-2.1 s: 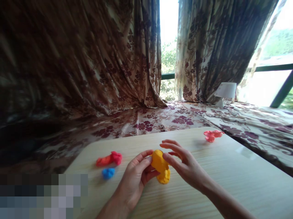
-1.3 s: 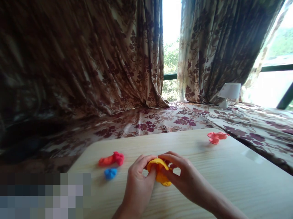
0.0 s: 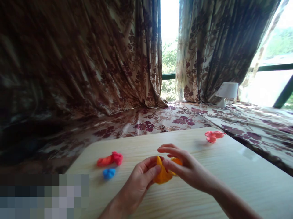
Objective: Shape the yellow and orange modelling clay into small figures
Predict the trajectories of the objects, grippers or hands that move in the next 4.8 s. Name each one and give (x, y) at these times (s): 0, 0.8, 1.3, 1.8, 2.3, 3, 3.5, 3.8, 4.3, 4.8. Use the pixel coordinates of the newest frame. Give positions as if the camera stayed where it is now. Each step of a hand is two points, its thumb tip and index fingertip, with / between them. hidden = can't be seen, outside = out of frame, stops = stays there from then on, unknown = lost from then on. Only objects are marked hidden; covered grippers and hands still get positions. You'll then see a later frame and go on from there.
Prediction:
pointed yellow clay figure: (162, 173) (161, 174) (163, 187) (158, 173) (163, 174) (162, 169) (161, 174) (161, 171) (162, 171) (161, 167)
left hand: (160, 165)/(165, 159) (159, 171)/(165, 160) (162, 184)/(165, 172) (158, 167)/(150, 166) (163, 172)/(152, 172) (153, 161)/(155, 160) (160, 167)/(164, 162) (159, 166)/(163, 161) (161, 167)/(163, 163) (160, 166)/(158, 158)
right hand: (166, 159)/(159, 151) (163, 172)/(155, 168) (166, 180)/(155, 180) (161, 172)/(152, 163) (161, 172)/(154, 168) (163, 168)/(157, 163) (161, 171)/(157, 170) (164, 169)/(161, 172) (165, 165)/(161, 160) (162, 166)/(161, 166)

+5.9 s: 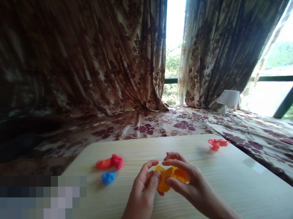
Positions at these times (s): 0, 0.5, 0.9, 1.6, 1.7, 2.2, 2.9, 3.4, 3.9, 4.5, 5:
left hand: (161, 170)/(160, 164) (168, 175)/(167, 166) (172, 179)/(169, 168) (172, 180)/(166, 165) (173, 181)/(167, 166) (171, 183)/(167, 165) (164, 172)/(168, 166) (167, 175)/(170, 169) (162, 172)/(164, 171) (167, 177)/(163, 170) (167, 177)/(161, 165)

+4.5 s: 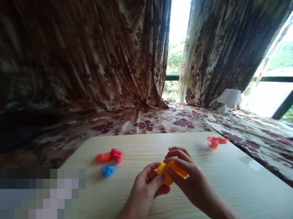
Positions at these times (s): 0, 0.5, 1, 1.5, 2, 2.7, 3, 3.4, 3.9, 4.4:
pointed yellow clay figure: (165, 173) (162, 171) (165, 171) (168, 175) (167, 174) (161, 171) (161, 172) (168, 180) (172, 183) (169, 177)
left hand: (167, 171)/(163, 164) (167, 170)/(161, 160) (162, 167)/(164, 163) (174, 176)/(174, 167) (174, 175)/(174, 167) (169, 174)/(161, 161) (170, 173)/(167, 162) (175, 185)/(177, 174) (166, 179)/(174, 163) (168, 176)/(170, 160)
right hand: (167, 168)/(163, 168) (166, 169)/(159, 165) (171, 164)/(164, 157) (168, 171)/(165, 171) (170, 172)/(164, 171) (167, 169)/(164, 168) (168, 170)/(162, 167) (175, 173)/(167, 158) (178, 179)/(168, 173) (171, 174)/(164, 173)

